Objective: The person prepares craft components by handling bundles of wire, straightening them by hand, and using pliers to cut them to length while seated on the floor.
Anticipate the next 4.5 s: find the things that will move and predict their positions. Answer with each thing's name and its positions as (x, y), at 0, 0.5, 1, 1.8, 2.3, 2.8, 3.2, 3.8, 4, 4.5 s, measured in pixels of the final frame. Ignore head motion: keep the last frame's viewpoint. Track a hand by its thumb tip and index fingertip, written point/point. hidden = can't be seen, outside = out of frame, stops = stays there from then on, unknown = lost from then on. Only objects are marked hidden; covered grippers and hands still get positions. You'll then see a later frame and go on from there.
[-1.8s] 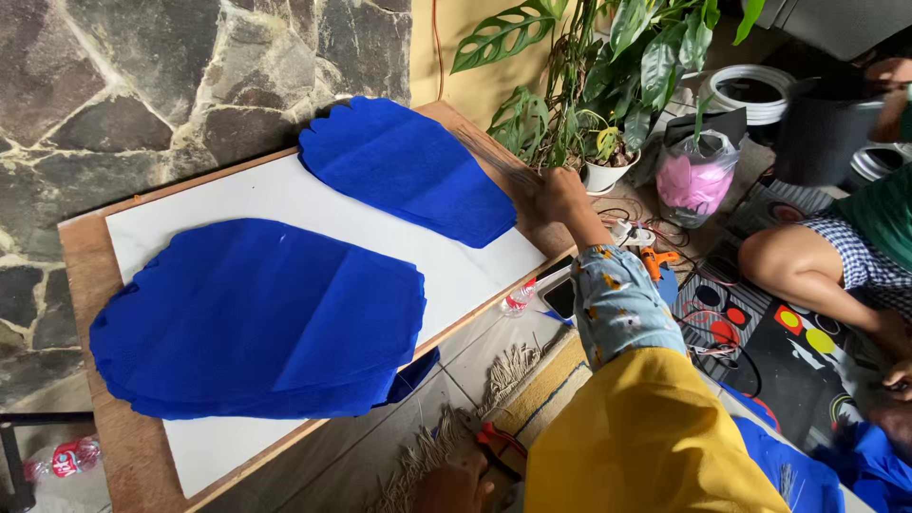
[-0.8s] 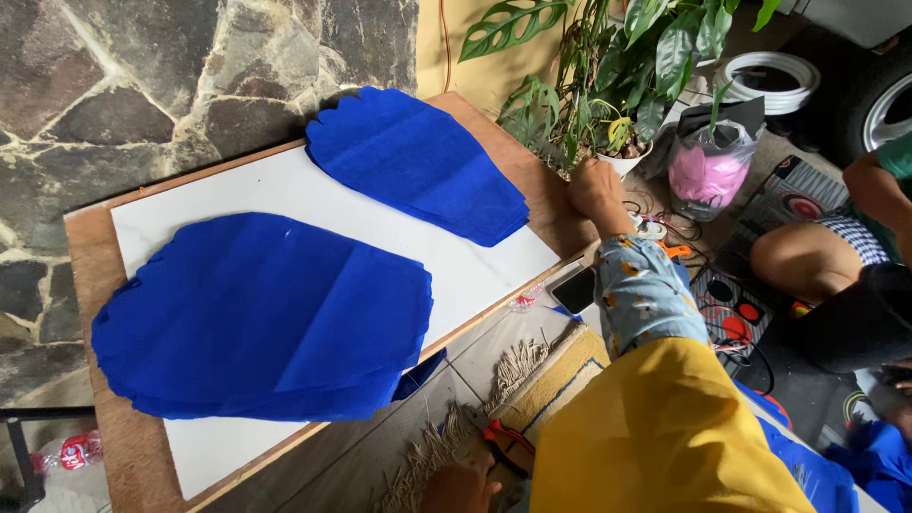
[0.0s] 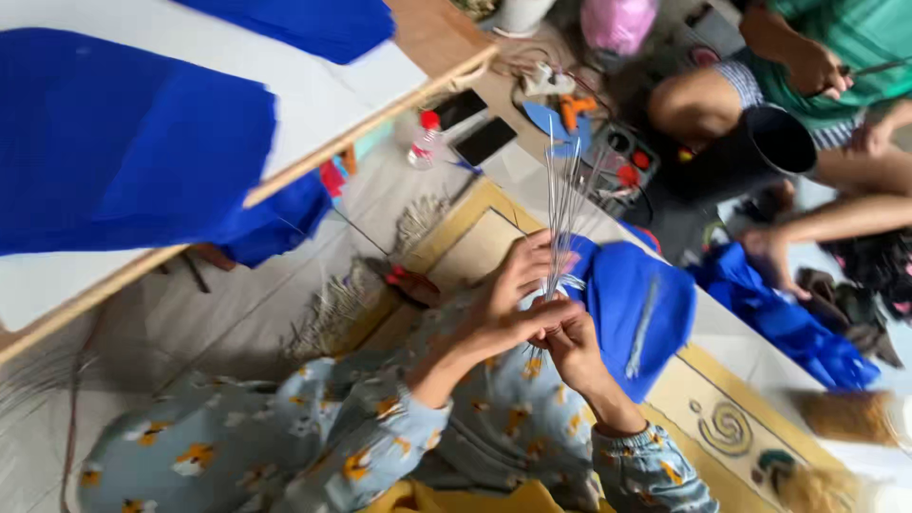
bundle of thin silver wires: (559, 242) (582, 287) (567, 266) (360, 205) (378, 217) (373, 216) (370, 218) (392, 222) stops
left hand: (580, 310)/(552, 229) (636, 300)/(608, 315) (593, 299)/(588, 277) (377, 270)/(389, 292) (393, 275)/(401, 278) (390, 272)/(399, 269) (391, 275)/(396, 270) (405, 278)/(416, 272) stops
right hand: (537, 315)/(534, 334) (549, 330)/(536, 331) (544, 317)/(528, 325) (381, 238)/(379, 207) (400, 226)/(402, 234) (409, 222)/(411, 233) (412, 222)/(412, 236) (411, 223)/(407, 210) (417, 222)/(421, 238) (414, 222)/(411, 215)

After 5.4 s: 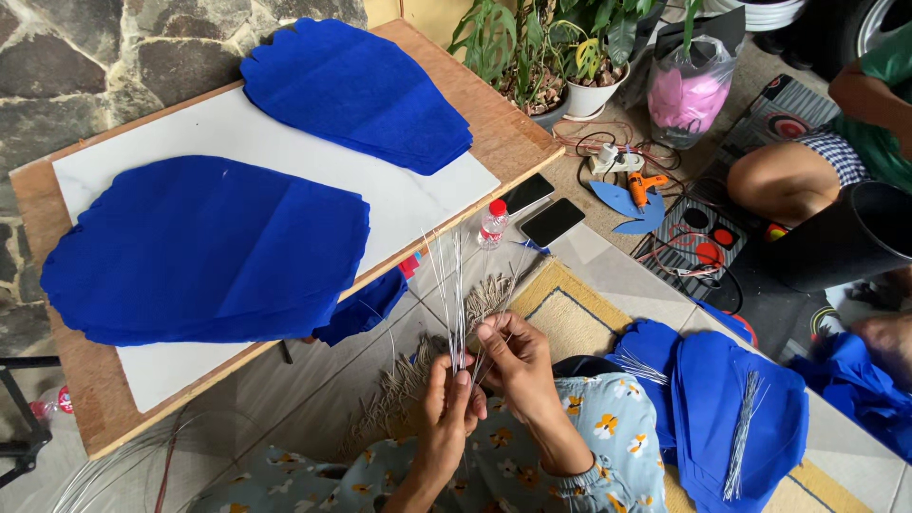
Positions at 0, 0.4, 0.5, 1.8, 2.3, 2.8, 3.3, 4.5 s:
bundle of thin silver wires: (457, 319) (457, 320) (456, 320) (459, 317) (460, 318) (482, 326) stops
right hand: (481, 327)/(483, 337) (478, 331)/(484, 338) (478, 329)/(486, 334) (481, 325)/(487, 338) (485, 325)/(481, 321) (482, 326)/(491, 341) (483, 325)/(491, 343) (487, 331)/(498, 313)

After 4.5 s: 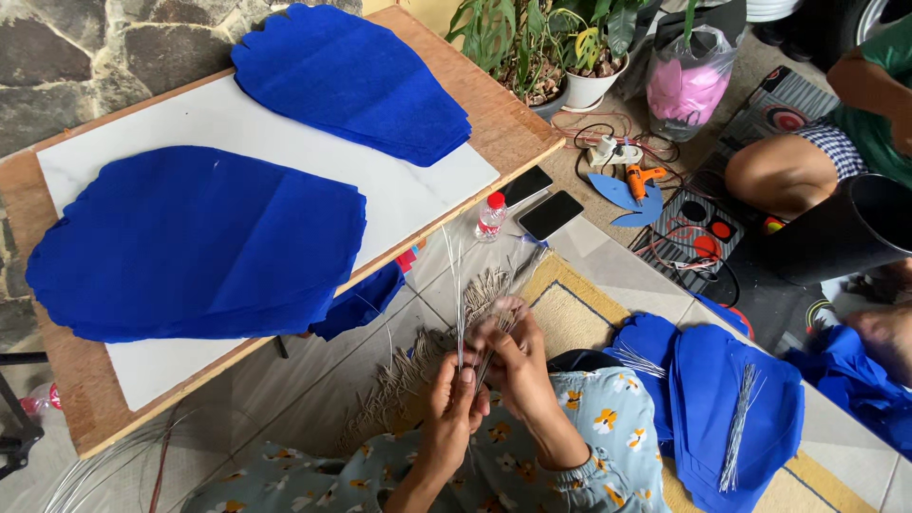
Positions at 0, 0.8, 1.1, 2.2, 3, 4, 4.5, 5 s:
bundle of thin silver wires: (477, 319) (486, 318) (484, 318) (487, 318) (485, 320) (482, 302) (513, 178) (475, 76)
left hand: (469, 372)/(484, 365) (469, 374)/(490, 369) (470, 374)/(490, 371) (471, 374)/(491, 368) (471, 371)/(491, 372) (465, 359)/(483, 381) (455, 361)/(456, 331) (418, 336)/(417, 321)
right hand: (486, 327)/(497, 308) (480, 323)/(485, 329) (480, 324)/(488, 328) (474, 325)/(472, 335) (476, 327)/(467, 311) (465, 342)/(456, 348) (502, 200)/(507, 231) (482, 80)/(482, 80)

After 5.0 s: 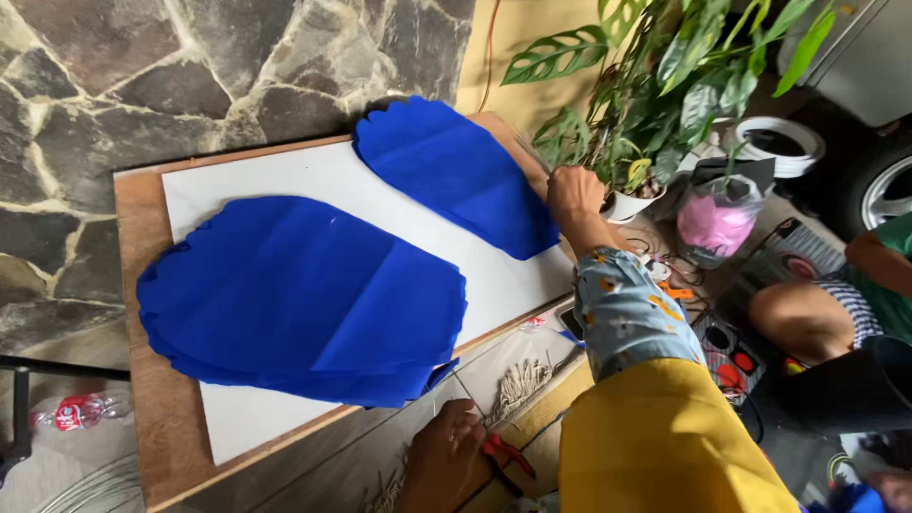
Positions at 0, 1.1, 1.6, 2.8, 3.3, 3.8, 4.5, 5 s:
bundle of thin silver wires: (556, 185) (557, 208) (551, 200) (549, 198) (562, 214) stops
left hand: (478, 428)/(475, 409) (474, 434)/(470, 414) (469, 430)/(463, 411) (466, 428)/(459, 410) (457, 424)/(446, 408) (466, 431)/(454, 424) (527, 484)/(531, 445) (523, 475)/(529, 440)
right hand: (564, 191)/(562, 190) (594, 212)/(573, 209) (555, 224)/(564, 224) (549, 231)/(570, 225) (559, 248)/(588, 251) (655, 341)/(664, 340) outside outside

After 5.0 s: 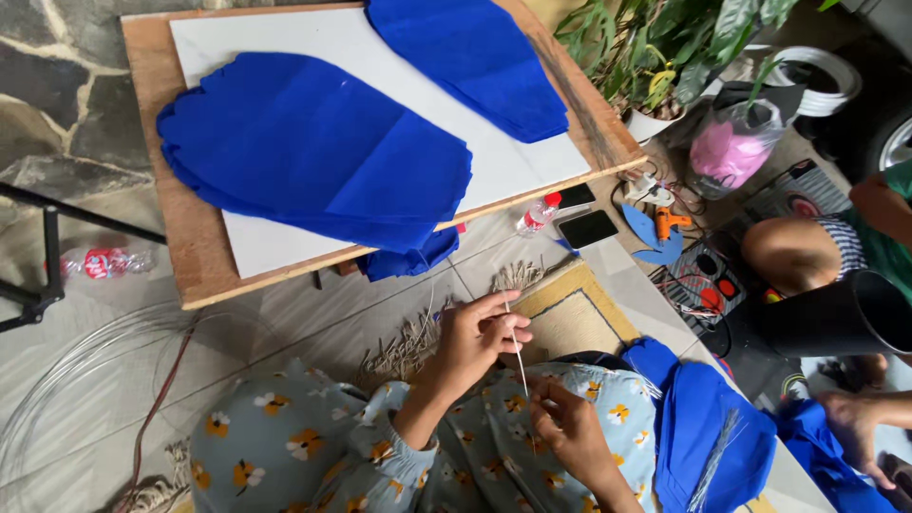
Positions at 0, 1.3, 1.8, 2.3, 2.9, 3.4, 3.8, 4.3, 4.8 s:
thin silver wire strand: (519, 363) (460, 276) (534, 326) (557, 294) (558, 322) (563, 327) (566, 326) (568, 318) (525, 274)
left hand: (513, 317)/(520, 294) (462, 311)/(471, 307) (533, 346)/(545, 374) (526, 333)/(538, 356) (539, 349)/(550, 366) (543, 353)/(553, 372) (551, 351)/(566, 346) (557, 340)/(568, 331) (498, 266)/(512, 260)
right hand: (533, 407)/(535, 416) (614, 278)/(611, 266) (548, 323)/(519, 291) (543, 317)/(550, 298) (579, 300)/(573, 281) (589, 300)/(583, 283) (591, 299)/(592, 289) (591, 293)/(589, 278) (553, 291)/(541, 273)

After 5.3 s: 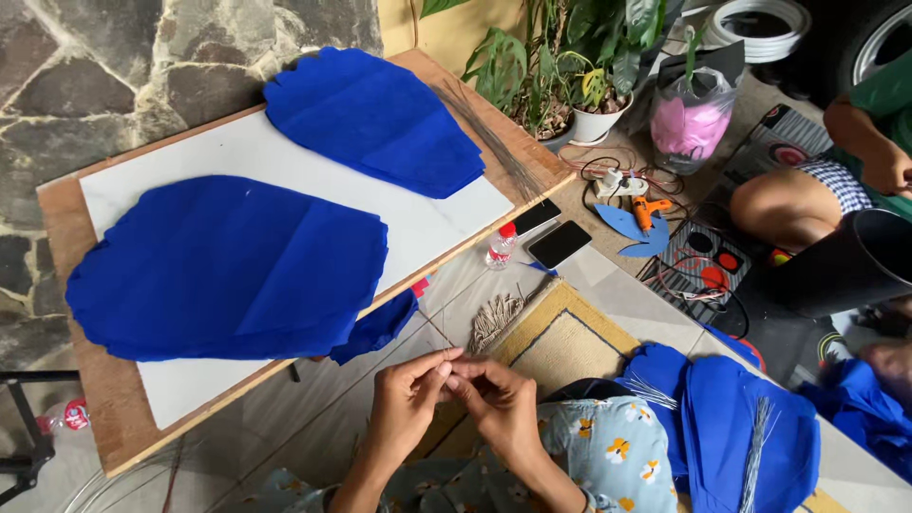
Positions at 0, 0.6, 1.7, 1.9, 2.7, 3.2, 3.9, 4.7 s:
thin silver wire strand: (445, 342) (476, 385) (496, 369) (497, 368) (502, 377) (517, 363) (532, 383) (519, 378)
left hand: (447, 366)/(461, 349) (479, 389)/(491, 403) (490, 398)/(503, 387) (498, 398)/(500, 382) (487, 410)/(496, 398) (492, 386)/(501, 379) (505, 435)/(515, 422) (484, 409)/(495, 401)
right hand: (449, 382)/(448, 367) (495, 352)/(486, 326) (503, 354)/(497, 344) (505, 352)/(500, 347) (526, 340)/(523, 343) (559, 328)/(560, 329) (578, 330)/(577, 325) (568, 331)/(568, 329)

